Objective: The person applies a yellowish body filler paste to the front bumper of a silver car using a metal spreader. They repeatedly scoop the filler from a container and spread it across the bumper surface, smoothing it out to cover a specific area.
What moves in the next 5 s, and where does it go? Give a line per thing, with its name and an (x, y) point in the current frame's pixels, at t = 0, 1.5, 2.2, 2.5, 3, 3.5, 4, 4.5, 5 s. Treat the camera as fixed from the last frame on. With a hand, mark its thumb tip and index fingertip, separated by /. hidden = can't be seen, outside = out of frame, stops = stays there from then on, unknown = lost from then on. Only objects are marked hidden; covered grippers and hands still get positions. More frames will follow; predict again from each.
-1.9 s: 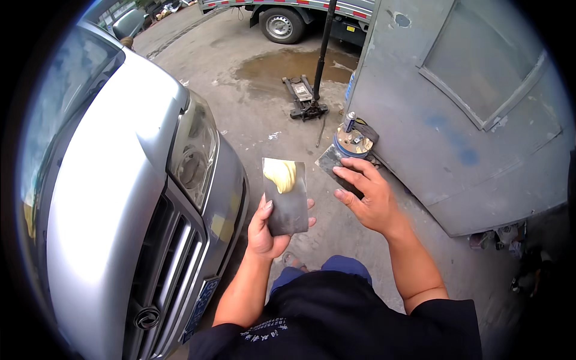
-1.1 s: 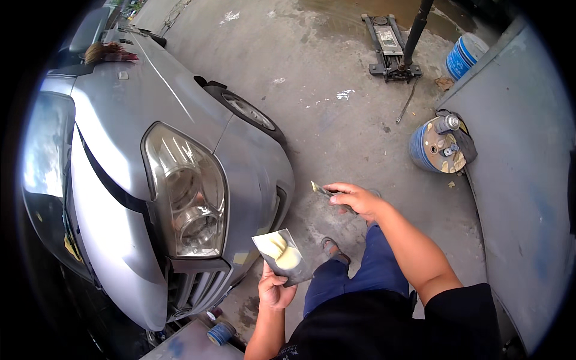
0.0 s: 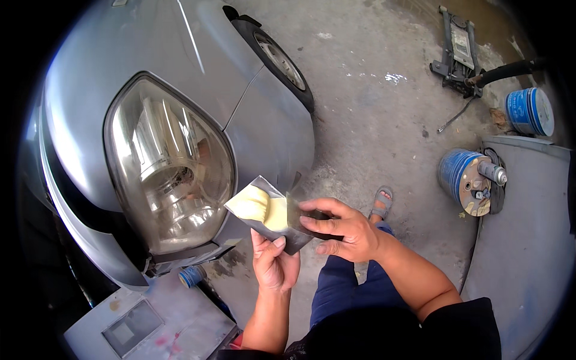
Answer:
metal plate holding yellow filler: (268, 214) (251, 269) (253, 269) (253, 268) (255, 267) (255, 248) (247, 245) (249, 254) (250, 250)
small metal spreader: (311, 219) (249, 130) (249, 128) (255, 128) (251, 124) (266, 165) (273, 141) (253, 137) (260, 134)
left hand: (283, 243)/(261, 207) (249, 270)/(249, 251) (256, 277)/(251, 251) (256, 278)/(251, 250) (257, 276)/(253, 250) (262, 264)/(246, 237) (255, 265)/(237, 242) (259, 272)/(244, 252) (259, 270)/(243, 245)
right hand: (317, 253)/(303, 222) (262, 147)/(248, 127) (260, 147)/(247, 128) (270, 148)/(253, 130) (266, 144)/(251, 122) (276, 188)/(265, 165) (285, 168)/(270, 144) (263, 162)/(246, 143) (269, 160)/(256, 139)

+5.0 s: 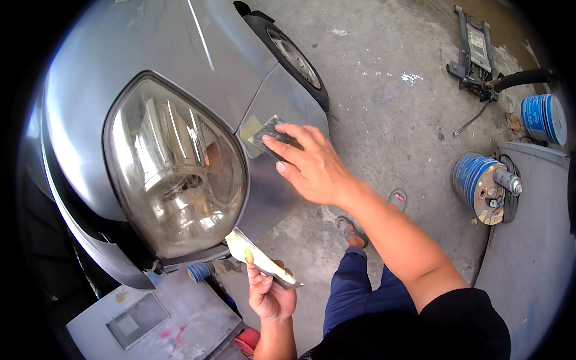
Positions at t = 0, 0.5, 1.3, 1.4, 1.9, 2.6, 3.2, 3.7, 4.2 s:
small metal spreader: (274, 139) (265, 138) (263, 126) (261, 133) (270, 168) (281, 178) (289, 132) (273, 171) (264, 125)
right hand: (283, 166)/(269, 144) (272, 166)/(256, 145) (275, 137)/(267, 119) (270, 151)/(263, 128) (274, 195)/(266, 167) (295, 199)/(283, 175) (294, 145)/(290, 122) (275, 196)/(270, 167) (277, 154)/(260, 135)

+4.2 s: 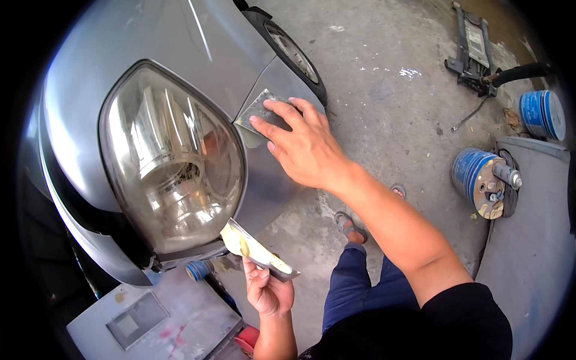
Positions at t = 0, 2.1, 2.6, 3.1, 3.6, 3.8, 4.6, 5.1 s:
metal plate holding yellow filler: (257, 251) (263, 245) (264, 254) (255, 257) (248, 260) (247, 261) (246, 255) (249, 244)
small metal spreader: (262, 114) (318, 140) (287, 121) (302, 171) (297, 198) (291, 207) (274, 234) (298, 241)
left hand: (265, 272)/(248, 246) (271, 268)/(249, 240) (270, 273)/(249, 243) (259, 274)/(244, 247) (250, 275)/(240, 253) (249, 276)/(239, 256) (248, 272)/(238, 249) (254, 263)/(240, 241)
right hand: (275, 144)/(258, 124) (329, 150)/(320, 139) (297, 133)/(291, 122) (300, 186)/(298, 165) (291, 211)/(296, 189) (283, 219)/(291, 198) (270, 247)/(273, 230) (299, 258)/(297, 245)

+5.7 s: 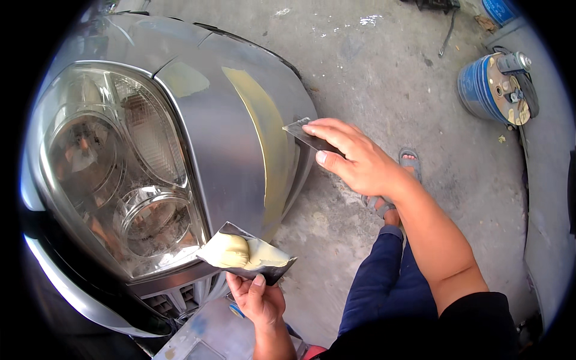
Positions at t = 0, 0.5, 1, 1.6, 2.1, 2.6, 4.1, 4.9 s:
metal plate holding yellow filler: (247, 254) (257, 259) (255, 267) (251, 274) (253, 273) (253, 269) (253, 270) (256, 277)
small metal spreader: (311, 137) (242, 91) (260, 140) (276, 187) (286, 243) (287, 101) (245, 69) (276, 163)
left hand: (260, 280)/(231, 254) (270, 284)/(240, 256) (268, 291)/(241, 263) (262, 296)/(235, 269) (261, 295)/(240, 265) (265, 294)/(240, 264) (264, 295)/(238, 264) (263, 297)/(247, 276)
right hand: (322, 157)/(311, 133) (261, 93)/(249, 90) (273, 167)/(263, 138) (279, 218)/(272, 190) (293, 265)/(282, 241) (294, 115)/(282, 91) (256, 74)/(247, 68) (284, 186)/(275, 160)

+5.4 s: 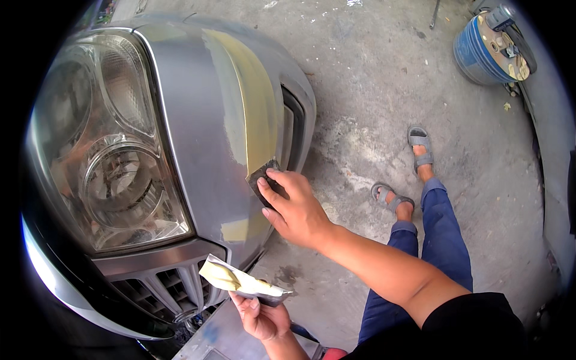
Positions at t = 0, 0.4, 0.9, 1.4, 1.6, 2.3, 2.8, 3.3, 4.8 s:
metal plate holding yellow filler: (244, 281) (247, 269) (243, 268) (241, 273) (245, 269) (240, 259) (241, 210) (243, 189) (260, 220)
small metal spreader: (268, 183) (273, 219) (273, 95) (262, 187) (270, 230) (259, 153) (296, 161) (305, 159) (250, 56)
left hand: (257, 306)/(231, 279) (252, 290)/(239, 270) (251, 291)/(238, 270) (248, 298)/(237, 279) (251, 291)/(240, 272) (251, 287)/(229, 260) (263, 244)/(226, 214) (279, 234)/(234, 192) (278, 260)/(240, 212)
right hand: (269, 211)/(261, 183) (280, 245)/(268, 218) (280, 126)/(271, 90) (267, 218)/(255, 188) (280, 260)/(263, 230) (270, 187)/(252, 154) (318, 202)/(294, 173) (334, 208)/(306, 174) (258, 58)/(255, 59)

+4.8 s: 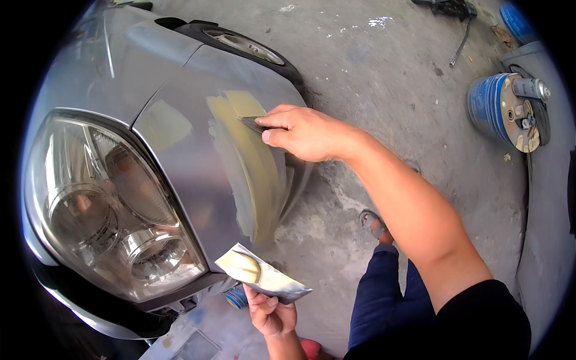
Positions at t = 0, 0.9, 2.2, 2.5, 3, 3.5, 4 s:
metal plate holding yellow filler: (262, 274) (260, 289) (258, 288) (243, 302) (274, 348) outside (225, 344)
small metal spreader: (258, 125) (280, 206) (310, 276) (322, 301) outside outside (290, 346)
left hand: (273, 303)/(247, 266) (268, 311)/(247, 282) (269, 310)/(245, 282) (263, 322)/(232, 301) (279, 355)/outside outside/(241, 359) (241, 355)/(219, 347)
right hand: (266, 135)/(263, 122) (278, 223)/(280, 196) (317, 288)/(309, 274) (333, 305)/(321, 294) outside outside (311, 351)/(291, 354)

